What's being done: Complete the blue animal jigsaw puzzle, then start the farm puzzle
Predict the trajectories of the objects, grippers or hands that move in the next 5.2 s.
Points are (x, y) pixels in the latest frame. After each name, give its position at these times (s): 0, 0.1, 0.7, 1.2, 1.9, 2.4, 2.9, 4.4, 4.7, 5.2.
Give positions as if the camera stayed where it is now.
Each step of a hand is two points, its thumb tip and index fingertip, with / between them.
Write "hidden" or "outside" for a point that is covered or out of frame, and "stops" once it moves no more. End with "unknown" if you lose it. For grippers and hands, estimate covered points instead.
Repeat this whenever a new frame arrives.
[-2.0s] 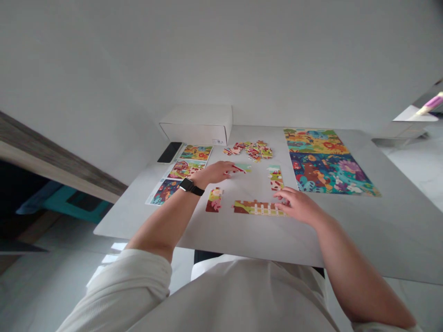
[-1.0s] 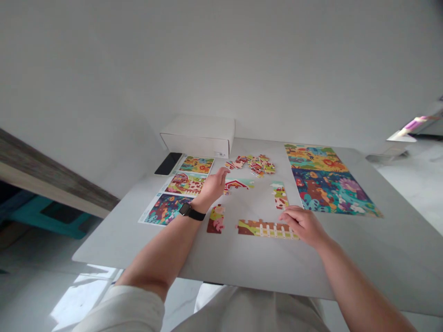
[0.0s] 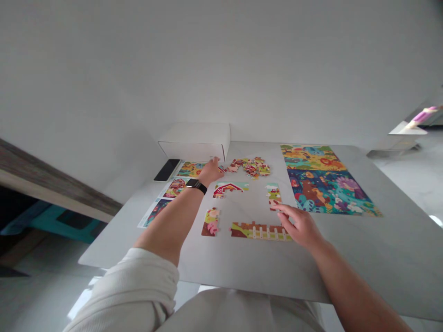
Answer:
cream and brown puzzle piece: hidden hidden hidden hidden hidden hidden hidden (251, 203) (250, 205) (249, 211)
left hand: (221, 174)/(219, 161) (218, 174)/(217, 160) (219, 173)/(218, 162) (237, 164)/(238, 160) (235, 164)/(241, 159) (252, 171)/(253, 162) (245, 169)/(247, 161) (247, 200)/(242, 205) (247, 202)/(242, 205) (245, 210)/(242, 209)
right hand: (280, 215)/(272, 209) (280, 215)/(271, 210) (278, 201)/(272, 197) (267, 166)/(266, 164) (267, 164)/(265, 161) (268, 169)/(265, 162) (264, 169)/(261, 164) (259, 212)/(254, 198) (259, 211)/(255, 204) (258, 213)/(255, 213)

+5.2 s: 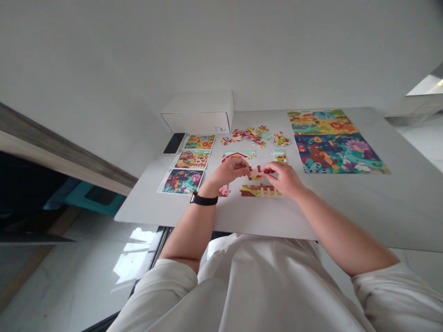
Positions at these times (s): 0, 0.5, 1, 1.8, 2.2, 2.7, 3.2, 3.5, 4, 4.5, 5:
cream and brown puzzle piece: (255, 172) (260, 169) (260, 164) (262, 167) (272, 168) (288, 178) stops
left hand: (252, 171)/(249, 171) (253, 172)/(250, 173) (257, 169)/(250, 171) (259, 171)/(253, 174) (267, 174)/(262, 176) (279, 196)/(286, 189) (280, 195)/(288, 189) (276, 194)/(283, 190) (277, 193)/(285, 190) (278, 192)/(284, 189) (278, 192)/(284, 184)
right hand: (264, 174)/(261, 174) (268, 166)/(266, 161) (263, 171)/(264, 159) (270, 171)/(263, 163) (280, 171)/(274, 168) (296, 182)/(291, 180) (295, 183)/(289, 181) (293, 182)/(286, 180) stops

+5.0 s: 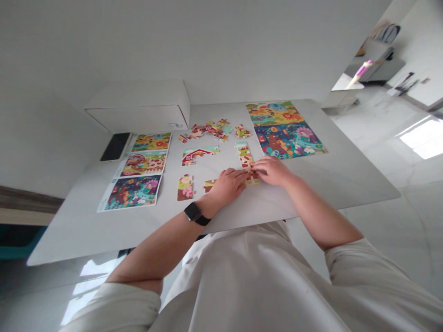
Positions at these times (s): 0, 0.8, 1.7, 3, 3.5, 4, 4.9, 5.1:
mint green puzzle piece: hidden hidden hidden hidden hidden (234, 125) (227, 133) (224, 133)
left hand: (244, 184)/(249, 176) (245, 185)/(249, 176) (244, 185)/(249, 178) (196, 119)/(197, 120) (191, 114)/(190, 112) (194, 114)/(196, 113) (223, 138)/(218, 126) (221, 137)/(214, 126)
right hand: (257, 172)/(249, 172) (259, 168)/(246, 165) (262, 171)/(251, 174) (236, 130)/(232, 128) (231, 134)/(226, 129) (232, 128)/(231, 127) (229, 129)/(226, 124) (230, 132)/(225, 120)

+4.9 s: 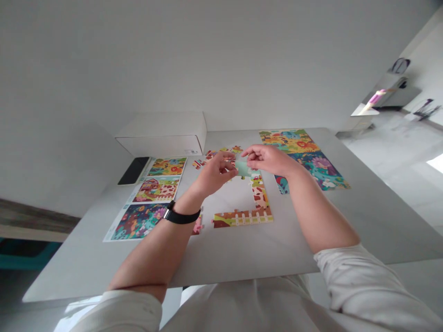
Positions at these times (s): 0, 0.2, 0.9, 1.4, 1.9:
mint green puzzle piece: (243, 167) (240, 166) (237, 160) (237, 163) (243, 170)
left hand: (239, 172)/(235, 159) (236, 171)/(230, 158) (231, 167)/(224, 149) (230, 171)/(231, 157) (239, 174)/(241, 173)
right hand: (246, 165)/(242, 158) (246, 166)/(242, 154) (246, 167)/(239, 155) (250, 168)/(239, 154) (267, 174)/(255, 174)

